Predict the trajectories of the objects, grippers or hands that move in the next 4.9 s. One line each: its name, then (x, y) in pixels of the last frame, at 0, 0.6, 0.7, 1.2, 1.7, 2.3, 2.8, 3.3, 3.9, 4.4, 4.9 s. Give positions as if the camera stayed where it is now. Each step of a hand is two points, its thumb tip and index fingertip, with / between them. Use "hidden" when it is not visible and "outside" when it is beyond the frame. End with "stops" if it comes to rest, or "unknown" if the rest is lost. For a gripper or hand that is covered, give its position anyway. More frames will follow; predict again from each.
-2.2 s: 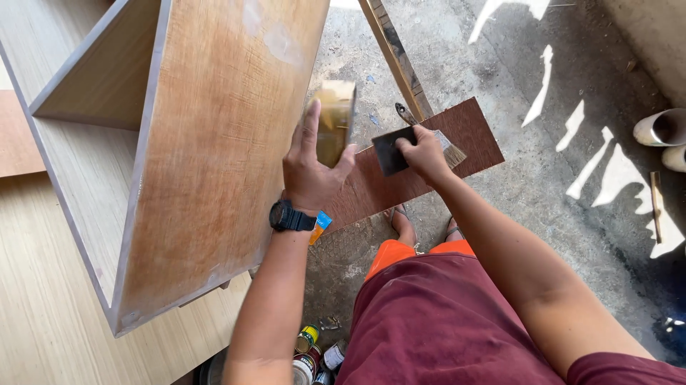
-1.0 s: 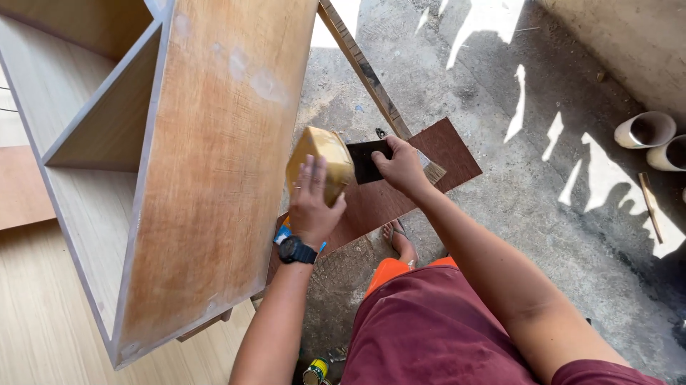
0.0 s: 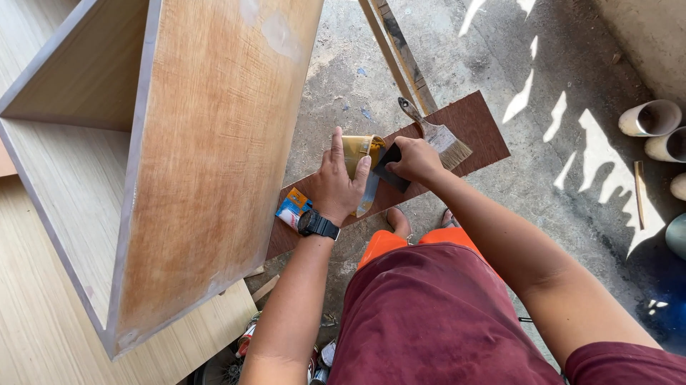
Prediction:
black flat scraper: (392, 167) (390, 165) (389, 164) (392, 164) (401, 163) (402, 162) (401, 158) (403, 158) (398, 156) (408, 155) (401, 158)
left hand: (365, 158)/(335, 126) (368, 156)/(336, 127) (369, 154)/(336, 126) (371, 153)/(337, 126) (376, 155)/(343, 128) (374, 157)/(340, 128) (375, 157)/(341, 129) (378, 150)/(343, 124) (375, 169)/(335, 141) (366, 156)/(324, 138) (368, 155)/(325, 136)
right hand: (389, 165)/(396, 153) (387, 162)/(390, 150) (387, 163)/(391, 150) (388, 160)/(391, 149) (394, 156)/(399, 146) (394, 155)/(398, 145) (393, 151)/(396, 141) (396, 151)/(401, 140) (397, 155)/(396, 142) (402, 148)/(402, 134) (404, 168)/(401, 160)

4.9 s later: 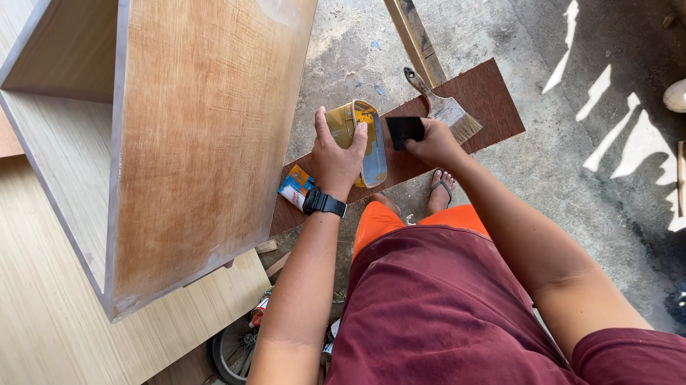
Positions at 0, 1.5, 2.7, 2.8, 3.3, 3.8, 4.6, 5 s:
gold plastic tub: (356, 141) (363, 151) (363, 150) (363, 152) (364, 157) (356, 171) (364, 166) (361, 164)
left hand: (364, 127)/(320, 108) (369, 118)/(345, 105) (364, 115)/(337, 107) (367, 117)/(341, 108) (369, 129)/(339, 116) (349, 155)/(326, 134) (366, 150)/(334, 131) (361, 148)/(328, 129)
right hand: (408, 144)/(405, 135) (402, 140)/(397, 137) (401, 136)/(403, 134) (402, 139)/(402, 137) (404, 153)/(409, 153) (403, 154)/(409, 155) (410, 145)/(414, 149) (403, 139)/(404, 139)

